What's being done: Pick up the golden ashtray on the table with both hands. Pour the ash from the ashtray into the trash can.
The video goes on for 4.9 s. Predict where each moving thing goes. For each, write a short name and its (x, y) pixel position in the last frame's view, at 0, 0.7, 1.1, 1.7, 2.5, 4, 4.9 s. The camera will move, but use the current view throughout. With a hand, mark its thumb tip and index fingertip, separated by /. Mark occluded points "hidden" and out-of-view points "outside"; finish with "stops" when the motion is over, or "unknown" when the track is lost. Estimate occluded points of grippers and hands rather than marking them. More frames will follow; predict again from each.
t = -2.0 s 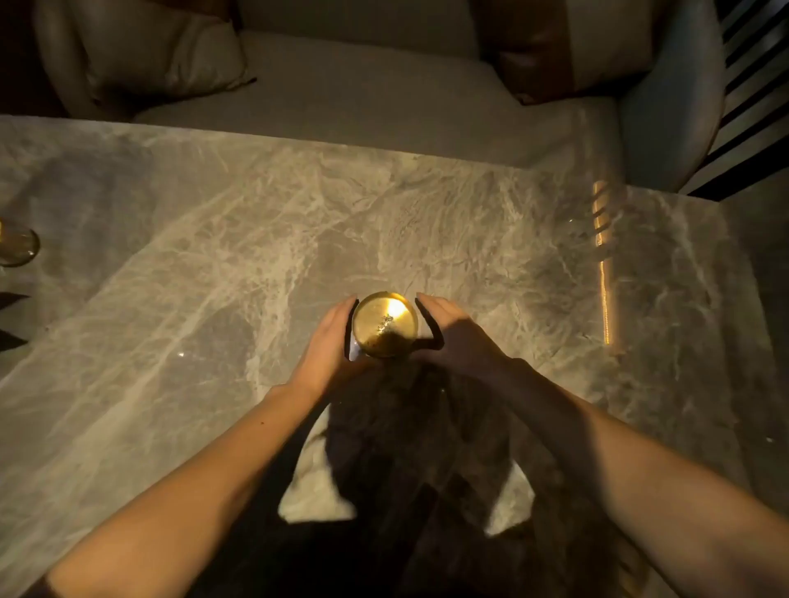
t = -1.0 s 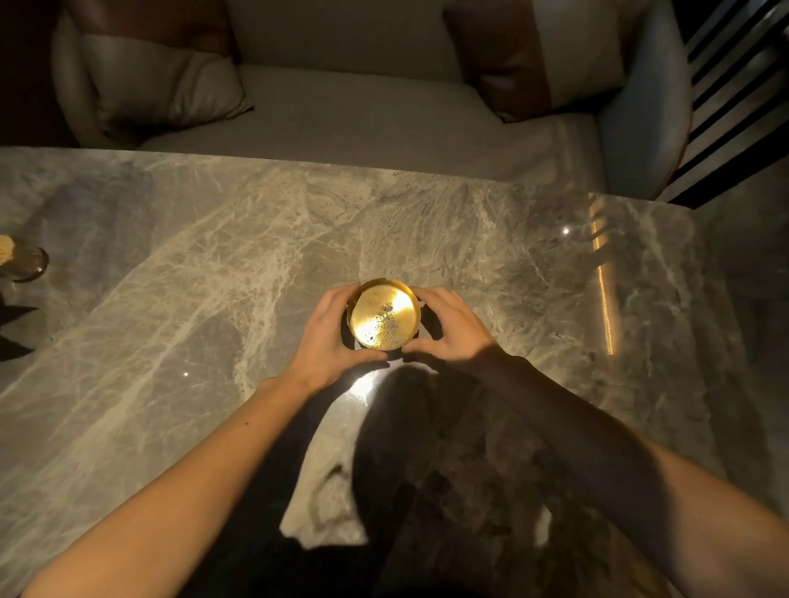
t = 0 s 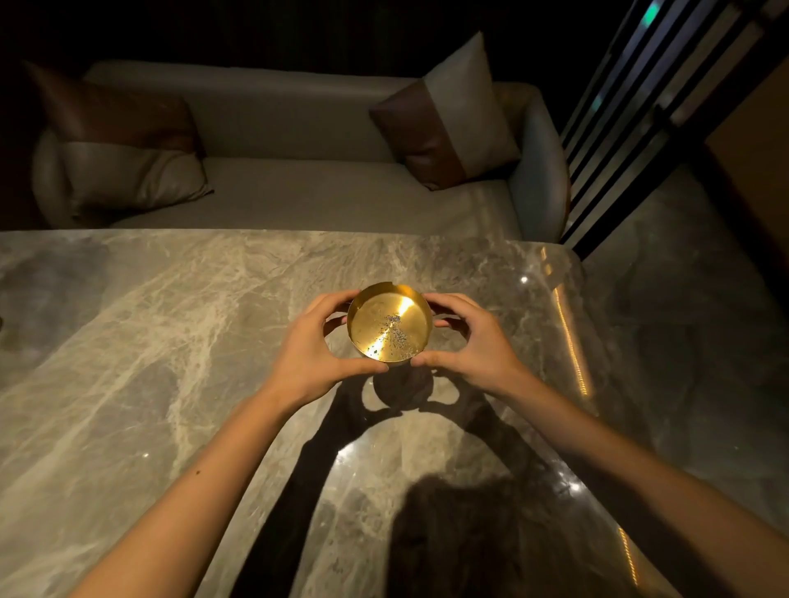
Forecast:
golden ashtray: (390, 323) (522, 334) (669, 361) (746, 373) (744, 394) (593, 432) (579, 434)
left hand: (389, 370)/(365, 293) (533, 383)/(505, 303) (690, 413)/(641, 333) (759, 419)/(717, 344) (763, 430)/(704, 380) (597, 442)/(590, 434) (591, 449)/(563, 426)
right hand: (409, 363)/(419, 297) (551, 376)/(548, 310) (695, 401)/(674, 336) (759, 414)/(752, 356) (780, 421)/(748, 381) (604, 437)/(597, 427) (590, 432)/(581, 439)

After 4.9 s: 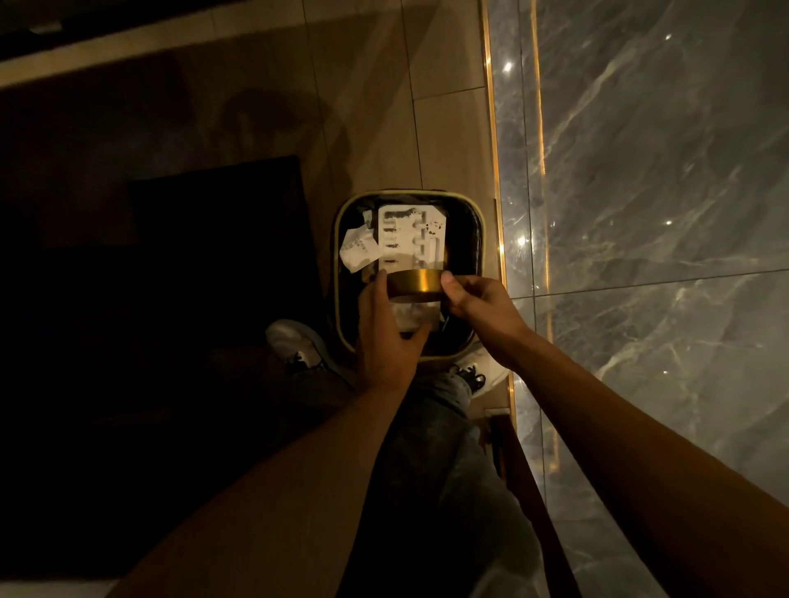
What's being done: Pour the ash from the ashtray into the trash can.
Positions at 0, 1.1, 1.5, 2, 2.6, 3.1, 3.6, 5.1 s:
golden ashtray: (415, 285) (416, 291) (417, 292) (416, 294) (409, 294) (409, 284) (409, 279) (416, 268)
left hand: (434, 319)/(384, 271) (425, 334)/(397, 247) (422, 332)/(402, 249) (432, 335)/(400, 252) (433, 334)/(393, 257) (435, 329)/(392, 254) (439, 322)/(390, 249) (439, 311)/(400, 241)
right hand: (444, 278)/(433, 288) (448, 267)/(433, 291) (450, 268)/(437, 287) (463, 296)/(458, 249) (456, 346)/(423, 282) (461, 316)/(426, 274) (458, 320)/(415, 275) (466, 309)/(424, 266)

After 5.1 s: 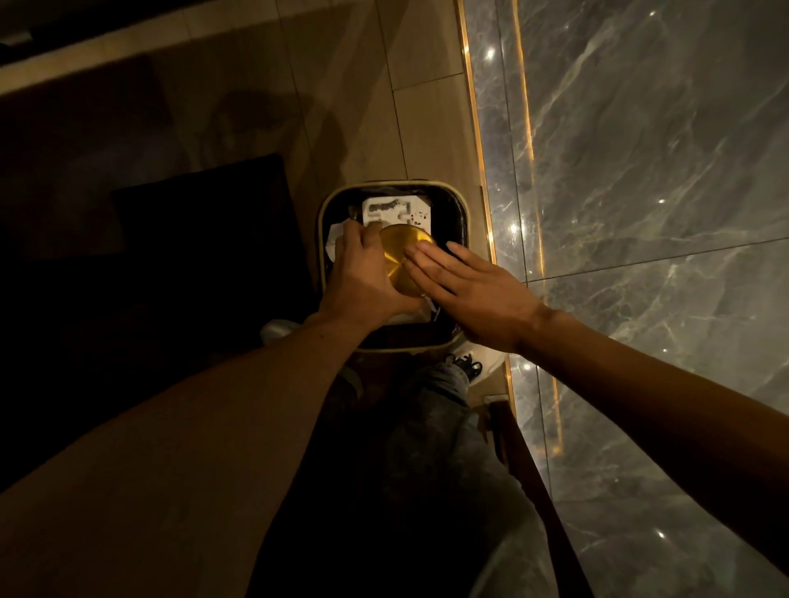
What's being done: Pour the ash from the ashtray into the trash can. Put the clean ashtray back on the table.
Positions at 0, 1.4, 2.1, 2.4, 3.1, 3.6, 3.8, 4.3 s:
golden ashtray: (401, 259) (434, 267) (454, 250) (481, 197) hidden hidden hidden hidden
left hand: (426, 300)/(384, 233) (462, 258)/(393, 238) (393, 200)/(392, 184) (445, 299)/(379, 98) unknown
right hand: (452, 296)/(408, 256) (479, 268)/(459, 229) (541, 217)/(512, 224) (655, 108)/(590, 94) unknown

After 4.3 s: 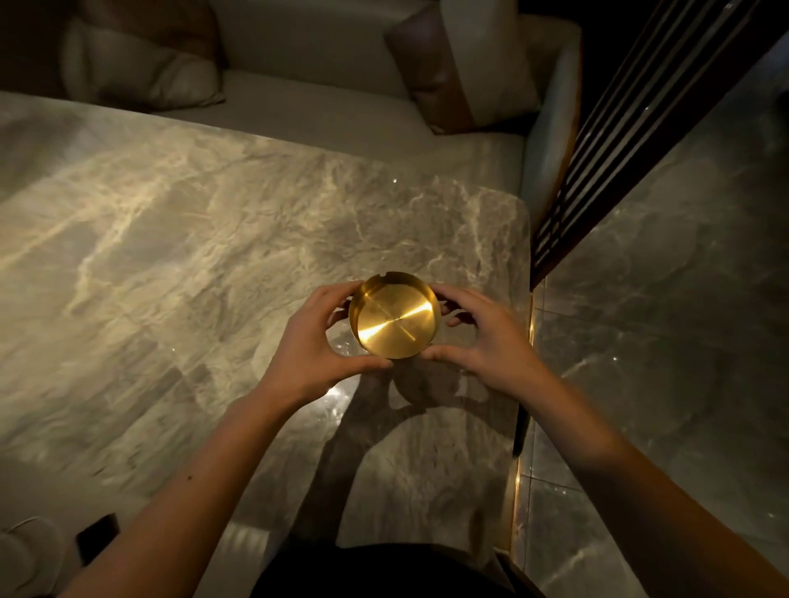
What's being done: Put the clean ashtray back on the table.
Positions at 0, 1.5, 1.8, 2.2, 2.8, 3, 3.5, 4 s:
golden ashtray: (394, 316) (61, 230) outside outside outside outside outside outside
left hand: (386, 364)/(361, 280) (39, 268)/(41, 202) outside outside outside outside outside outside
right hand: (410, 355)/(418, 283) (79, 263)/(106, 210) outside/(15, 199) outside outside outside outside outside

